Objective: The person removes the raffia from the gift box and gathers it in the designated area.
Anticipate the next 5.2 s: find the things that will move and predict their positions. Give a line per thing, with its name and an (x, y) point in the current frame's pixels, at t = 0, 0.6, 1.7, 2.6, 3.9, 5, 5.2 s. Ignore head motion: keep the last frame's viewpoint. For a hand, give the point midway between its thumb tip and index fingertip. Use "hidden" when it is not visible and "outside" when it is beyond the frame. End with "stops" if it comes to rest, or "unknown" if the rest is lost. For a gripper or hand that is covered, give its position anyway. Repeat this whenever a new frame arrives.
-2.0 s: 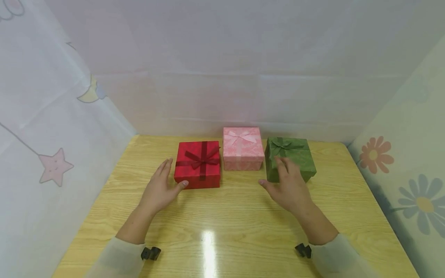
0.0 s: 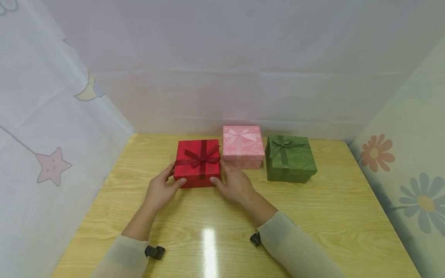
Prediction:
red gift box lid with bow: (197, 158) (198, 157) (195, 150) (188, 150) (176, 162) (159, 172) (156, 174)
left hand: (175, 169) (175, 169) (169, 162) (163, 164) (146, 174) (132, 185) (128, 187)
right hand: (210, 168) (211, 168) (210, 159) (208, 161) (192, 178) (177, 185) (173, 187)

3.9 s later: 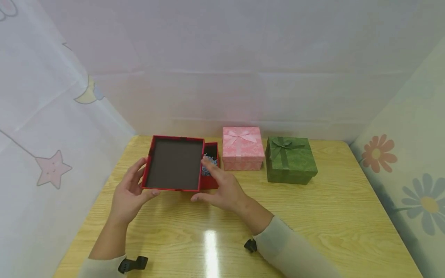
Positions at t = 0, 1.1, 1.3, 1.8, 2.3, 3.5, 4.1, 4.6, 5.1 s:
red gift box lid with bow: (175, 164) (159, 174) (156, 177) (147, 182) (145, 188) stops
left hand: (146, 176) (131, 187) (128, 190) (119, 195) (116, 199) (124, 202) (124, 204) (122, 196) (135, 187)
right hand: (191, 180) (176, 187) (172, 189) (162, 193) (159, 197) (161, 201) (162, 201) (160, 197) (163, 193)

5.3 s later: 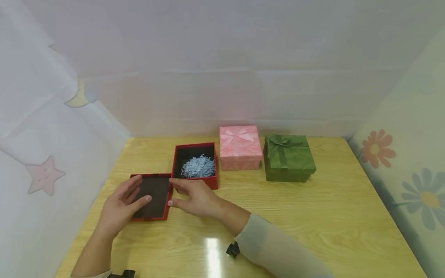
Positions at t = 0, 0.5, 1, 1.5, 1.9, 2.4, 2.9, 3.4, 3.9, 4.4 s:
light blue raffia bunch: (198, 167) (198, 167) (198, 167) (198, 167) (198, 167) (198, 167) (179, 165) (178, 165) (178, 167) (180, 160)
left hand: (140, 186) (156, 178) (166, 173) (170, 172) stops
right hand: (162, 191) (173, 177) (181, 168) (183, 164) (183, 162) (182, 162) (181, 164) (183, 165) (184, 165) (182, 161)

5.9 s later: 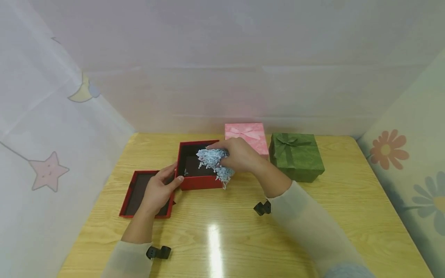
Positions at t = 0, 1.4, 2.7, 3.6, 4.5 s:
light blue raffia bunch: (216, 164) (260, 182) (311, 198) (332, 201) (341, 203)
right hand: (210, 155) (256, 174) (307, 190) (327, 193) (327, 188)

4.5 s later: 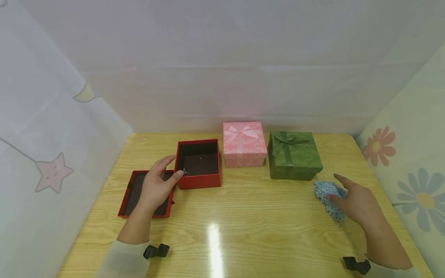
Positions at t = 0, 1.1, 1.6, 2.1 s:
left hand: (174, 164) (196, 160) (210, 155) (216, 150)
right hand: (325, 186) (287, 163) (265, 155) (259, 150)

